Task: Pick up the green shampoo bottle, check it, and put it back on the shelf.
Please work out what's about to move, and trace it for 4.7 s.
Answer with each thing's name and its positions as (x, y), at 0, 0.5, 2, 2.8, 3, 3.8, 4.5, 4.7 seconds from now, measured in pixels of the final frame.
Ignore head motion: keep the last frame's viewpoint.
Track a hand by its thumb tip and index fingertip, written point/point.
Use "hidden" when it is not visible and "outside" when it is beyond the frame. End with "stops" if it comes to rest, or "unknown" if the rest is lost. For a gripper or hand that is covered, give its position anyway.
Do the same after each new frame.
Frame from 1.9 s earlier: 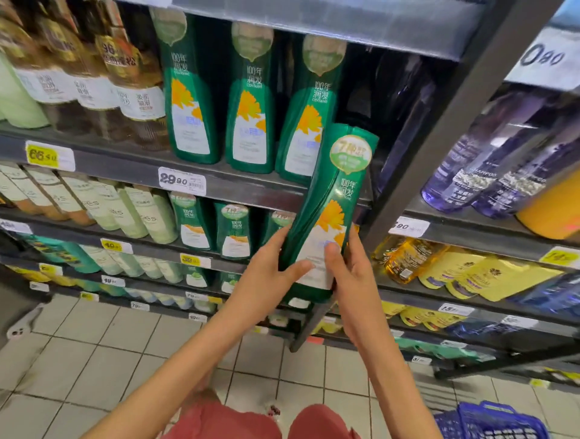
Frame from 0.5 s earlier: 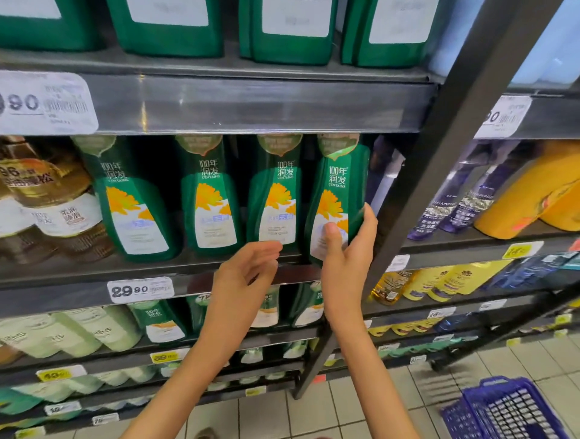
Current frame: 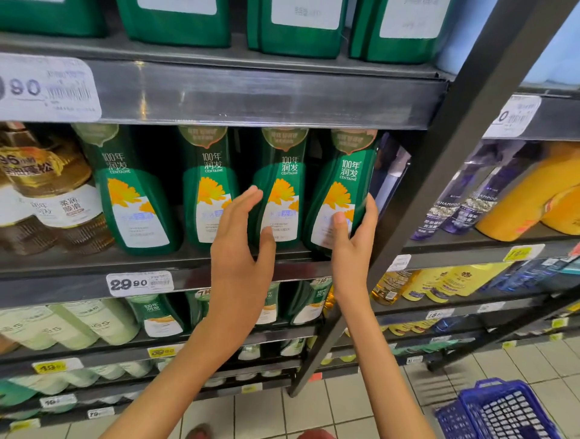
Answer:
left hand: (263, 228)/(260, 190) (268, 237)/(247, 198) (275, 246)/(252, 207) (267, 250)/(259, 220) (258, 248)/(254, 220) (238, 238)/(237, 208) (216, 238)/(217, 208) (217, 238)/(218, 210)
right hand: (338, 211)/(359, 189) (345, 197)/(349, 188) (342, 216)/(358, 193) (326, 252)/(347, 227) (312, 208)/(328, 178) (294, 178)/(320, 155) (265, 174)/(311, 151) (266, 185)/(314, 161)

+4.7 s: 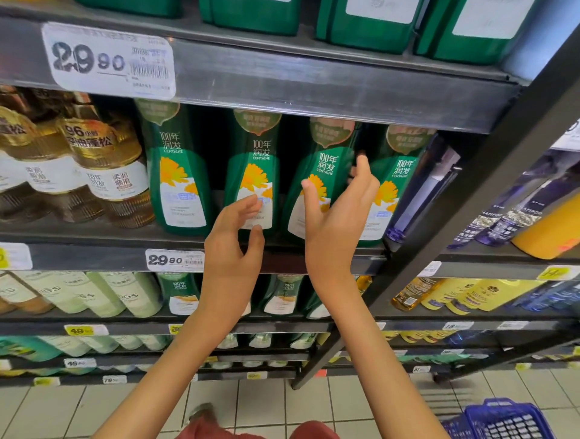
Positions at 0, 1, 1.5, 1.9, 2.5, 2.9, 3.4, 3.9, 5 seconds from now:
green shampoo bottle: (319, 178) (329, 211) (310, 300) (294, 302) (309, 305) (295, 329) (281, 329) (272, 351) (305, 267)
left hand: (256, 225)/(259, 198) (301, 273)/(294, 248) (329, 374)/(319, 336) (330, 376)/(296, 333) (328, 376)/(287, 338) (318, 400)/(310, 357) (297, 400)/(285, 358) (298, 427)/(284, 375) (302, 331)/(291, 281)
right hand: (309, 177)/(359, 157) (321, 249)/(334, 229) (348, 288)/(303, 286) (298, 302)/(287, 279) (309, 297)/(298, 276) (301, 320)/(285, 298) (290, 372)/(285, 335) (283, 404)/(275, 353) (310, 330)/(304, 295)

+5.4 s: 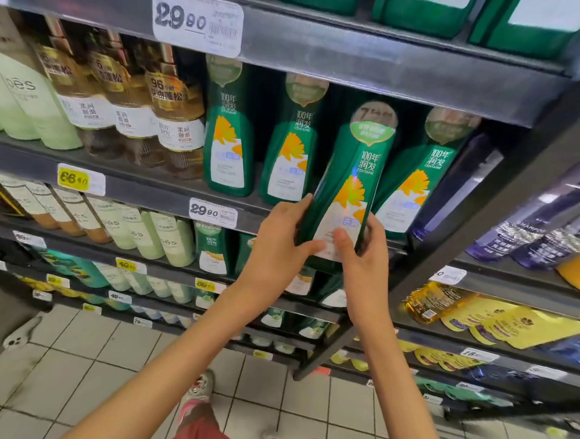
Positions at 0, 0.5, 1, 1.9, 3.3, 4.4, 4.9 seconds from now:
green shampoo bottle: (350, 187) (358, 173) (351, 168) (352, 163) (354, 157) (357, 158) (361, 158)
left hand: (323, 240)/(312, 189) (321, 218)/(317, 171) (314, 209)/(311, 169) (314, 211)/(306, 185) (322, 230)/(309, 194) (316, 227)/(310, 188) (256, 213)/(266, 191)
right hand: (336, 228)/(352, 209) (338, 211)/(369, 195) (340, 203)/(370, 186) (342, 219)/(362, 206) (345, 230)/(361, 200) (355, 229)/(361, 203) (308, 209)/(312, 187)

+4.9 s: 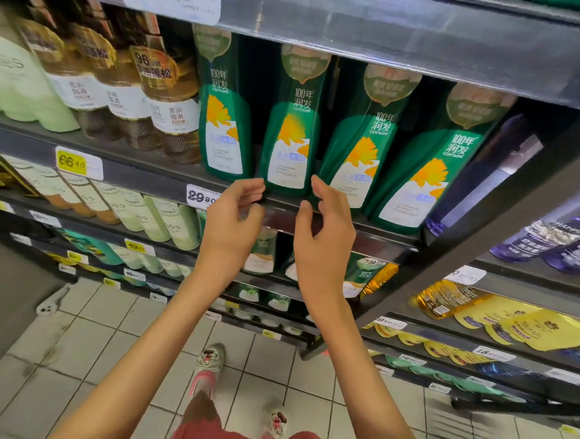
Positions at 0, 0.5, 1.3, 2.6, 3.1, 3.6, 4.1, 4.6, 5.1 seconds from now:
green shampoo bottle: (294, 120) (294, 120) (284, 123) (218, 239) (202, 247) (179, 253) (190, 266) (168, 260) (127, 304)
left hand: (252, 204)/(262, 180) (220, 176)/(228, 152) (196, 198)/(206, 178) (180, 267)/(216, 263) (170, 275)/(191, 268) (148, 293)/(200, 293) (189, 310)/(192, 287) (165, 311)/(160, 276) (114, 318)/(145, 315)
right hand: (306, 201)/(312, 176) (285, 127)/(329, 98) (272, 109)/(308, 116) (254, 202)/(222, 203) (163, 229)/(194, 215) (193, 216)/(153, 239) (176, 248)/(195, 242) (164, 296)/(160, 270) (131, 293)/(139, 307)

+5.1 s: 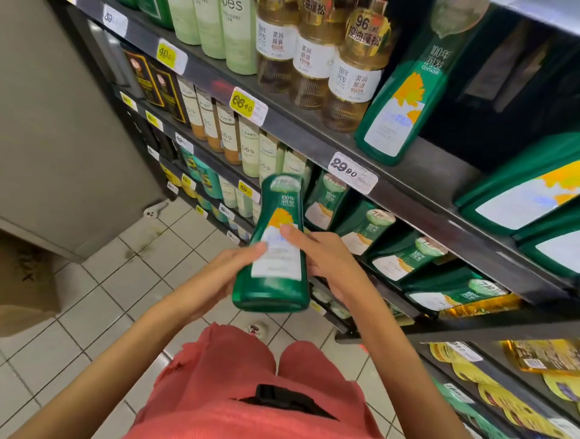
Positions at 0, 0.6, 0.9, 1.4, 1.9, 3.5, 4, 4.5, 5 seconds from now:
green shampoo bottle: (275, 241) (324, 231) (411, 213) (477, 147) (481, 124) (492, 120) stops
left hand: (274, 250)/(289, 256) (308, 283)/(312, 250) (366, 266)/(376, 222) (416, 197)/(418, 158) (418, 170)/(426, 130) (421, 174)/(419, 144) (420, 182)/(413, 148) (413, 188)/(413, 150) (413, 182)/(413, 153)
right hand: (279, 233)/(277, 246) (326, 258)/(320, 244) (381, 254)/(384, 235) (445, 180)/(468, 176) (448, 156)/(476, 159) (465, 226)/(470, 206) (450, 207)/(468, 185) (445, 209)/(464, 185) (438, 207)/(462, 189)

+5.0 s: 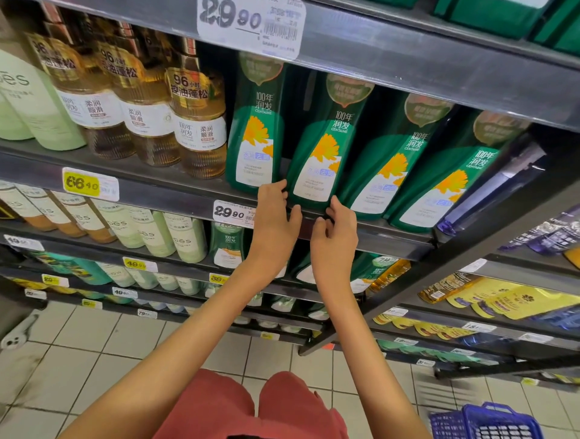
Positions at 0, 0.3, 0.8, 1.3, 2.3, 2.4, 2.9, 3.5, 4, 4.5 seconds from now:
green shampoo bottle: (256, 124) (256, 124) (261, 118) (249, 142) (226, 248) (237, 250) (215, 252) (200, 270) (200, 273) (212, 285)
left hand: (295, 203)/(283, 178) (291, 210)/(287, 183) (198, 170)/(205, 156) (183, 172)/(187, 155) (186, 258)/(223, 261) (202, 272)/(215, 270) (182, 282)/(221, 276) (184, 307)/(196, 281) (208, 308)/(203, 277) (176, 283)/(221, 286)
right hand: (322, 218)/(334, 195) (320, 217)/(324, 195) (254, 112)/(277, 111) (236, 117)/(275, 103) (204, 227)/(211, 224) (207, 231)/(218, 222) (221, 242)/(217, 228) (185, 275)/(194, 258) (198, 302)/(199, 266) (201, 255)/(187, 285)

